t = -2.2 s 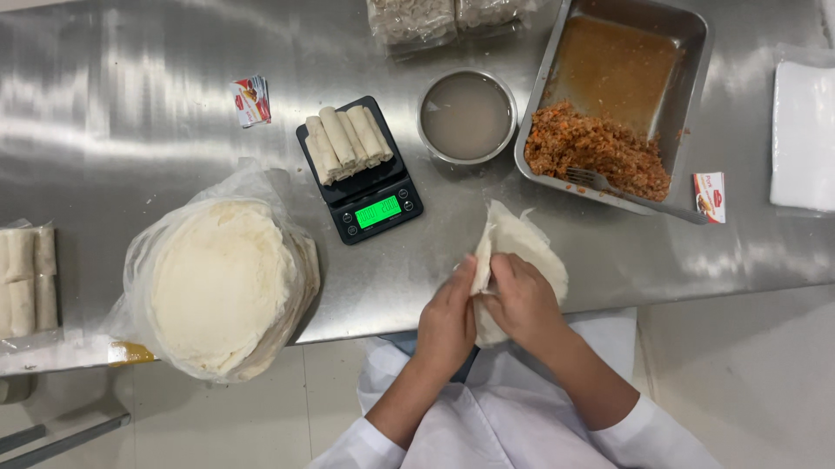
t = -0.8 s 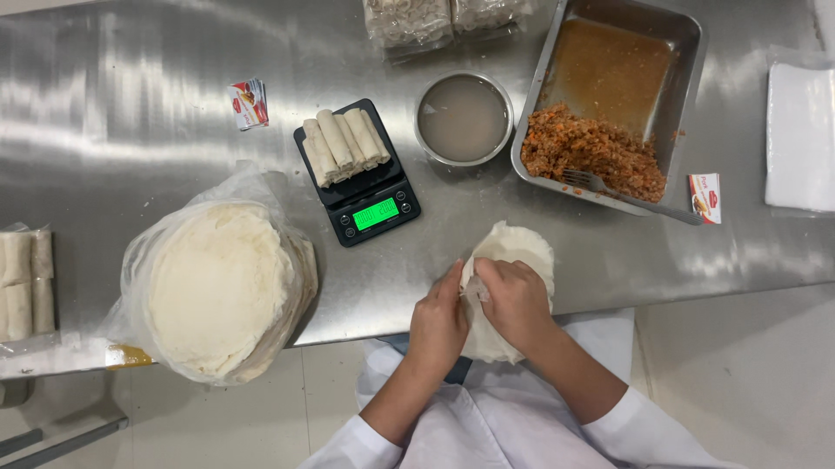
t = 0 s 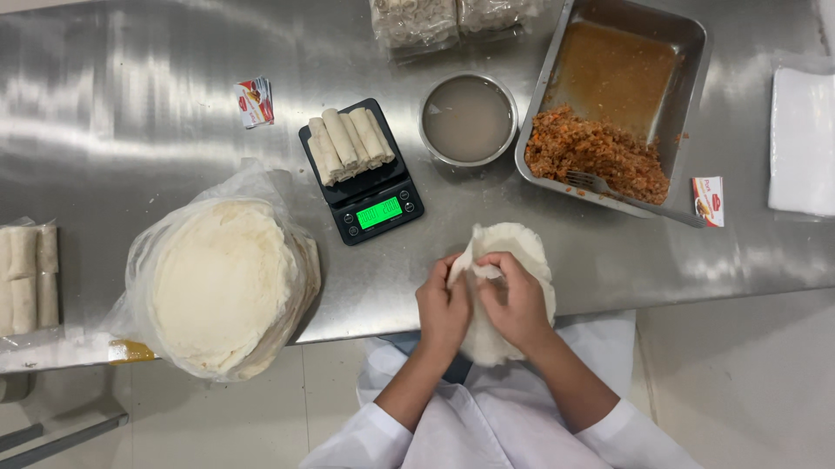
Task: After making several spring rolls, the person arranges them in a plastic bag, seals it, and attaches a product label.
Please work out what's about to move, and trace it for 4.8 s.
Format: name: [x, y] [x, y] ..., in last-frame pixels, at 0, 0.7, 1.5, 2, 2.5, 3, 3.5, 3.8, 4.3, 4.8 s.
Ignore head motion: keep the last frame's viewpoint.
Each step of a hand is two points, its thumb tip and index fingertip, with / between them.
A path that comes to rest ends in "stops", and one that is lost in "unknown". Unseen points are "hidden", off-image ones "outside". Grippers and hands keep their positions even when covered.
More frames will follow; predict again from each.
thin white spring roll wrapper: [506, 284] [499, 302] [559, 270] [483, 262] [474, 258] [479, 257] [511, 265] [487, 269] [488, 262] [489, 262]
thin white spring roll wrapper: [491, 287] [485, 302] [437, 272] [237, 277] stops
metal fork: [629, 198] [629, 198] [629, 198] [629, 198] [629, 198] [629, 198] [631, 197] [634, 196] [651, 183] [648, 188]
left hand: [457, 275]/[464, 255] [443, 279]/[457, 254] [369, 284]/[375, 268] [407, 256]/[395, 238] [500, 262]/[493, 229] [523, 282]/[517, 249] [446, 242]/[451, 246] [457, 295]/[456, 295] [474, 303]/[477, 298] [504, 313]/[511, 311]
right hand: [485, 278]/[479, 259] [523, 276]/[519, 266] [608, 249]/[612, 250] [448, 302]/[454, 251] [495, 316]/[500, 292] [566, 258]/[565, 242] [659, 206]/[674, 198] [670, 206]/[662, 202] [709, 213]/[667, 192] [665, 198]/[663, 193]

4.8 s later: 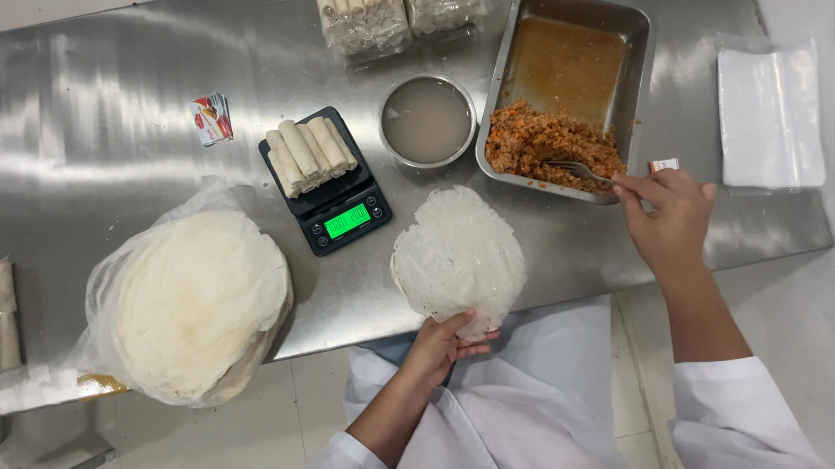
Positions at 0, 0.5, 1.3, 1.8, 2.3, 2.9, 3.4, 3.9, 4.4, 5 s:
thin white spring roll wrapper: [458, 262] [457, 261] [459, 261] [454, 244] [457, 241] [458, 255] [458, 263] [456, 264] [455, 240] [455, 243]
metal fork: [603, 177] [602, 188] [507, 294] [603, 198] [596, 193] [585, 185] [515, 282] [581, 250] [598, 198] [598, 198]
left hand: [475, 311]/[484, 309] [479, 317]/[483, 306] [475, 308]/[479, 301] [474, 287]/[470, 276] [450, 279]/[444, 260] [450, 314]/[449, 312] [461, 317]/[462, 314] [454, 307]/[467, 303] [464, 283]/[458, 275] [450, 303]/[446, 286]
right hand: [620, 186]/[618, 181] [616, 196]/[616, 190] [513, 293]/[516, 293] [533, 249]/[514, 247] [580, 210]/[577, 201] [610, 188]/[591, 189] [530, 291]/[521, 281] [572, 244]/[575, 241] [469, 280]/[463, 277] [463, 297]/[457, 290]

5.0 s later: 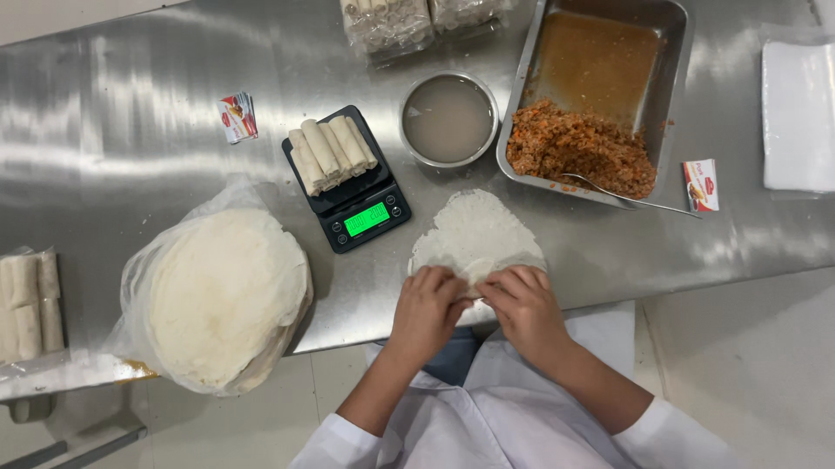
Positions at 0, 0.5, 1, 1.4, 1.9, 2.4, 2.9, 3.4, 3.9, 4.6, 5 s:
thin white spring roll wrapper: [476, 242] [478, 240] [485, 239] [497, 240] [478, 241] [475, 239] [474, 229] [475, 253] [471, 254] [474, 258] [476, 251]
left hand: [470, 303]/[466, 286] [447, 281]/[444, 255] [464, 293]/[466, 274] [476, 290]/[505, 276] [448, 238]/[465, 238] [465, 284]/[460, 262] [464, 264]/[468, 256] [470, 277]/[476, 271] [472, 279]/[476, 273] [469, 278]/[474, 271] [476, 273]/[475, 269]
right hand: [484, 297]/[478, 290] [471, 286]/[461, 283] [478, 293]/[463, 290] [541, 272]/[539, 264] [499, 284]/[485, 282] [493, 271]/[491, 262] [495, 263]/[479, 249] [486, 267]/[488, 262] [478, 183]/[456, 161] [498, 233]/[451, 229] [512, 261]/[484, 241]

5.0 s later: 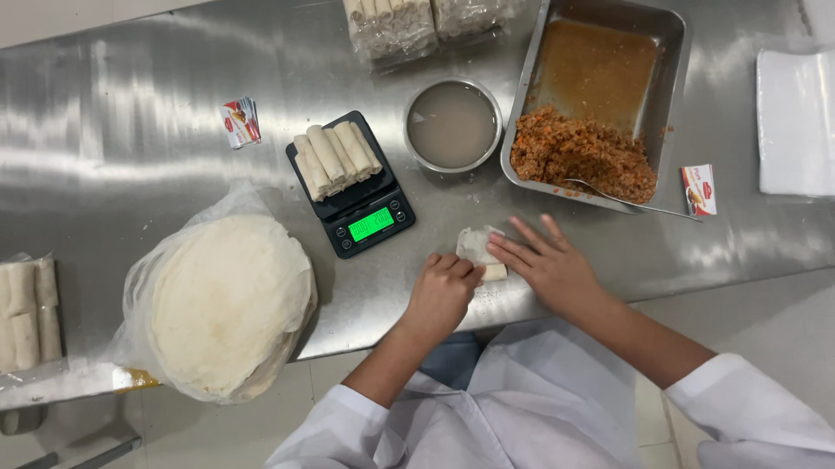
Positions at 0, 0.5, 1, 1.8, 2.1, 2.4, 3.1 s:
thin white spring roll wrapper: [481, 255] [480, 253] [478, 248] [484, 242] [437, 243] [338, 140] [362, 149]
left hand: [481, 277]/[480, 273] [469, 283]/[478, 272] [467, 262]/[473, 254] [479, 257]/[472, 246] [432, 258]/[440, 250] [433, 281]/[437, 270] [469, 280]/[480, 279]
right hand: [517, 265]/[489, 245] [492, 284]/[482, 274] [492, 260]/[481, 255] [498, 243]/[488, 217] [443, 250]/[437, 209] [326, 149]/[341, 121] [789, 176]/[799, 170]

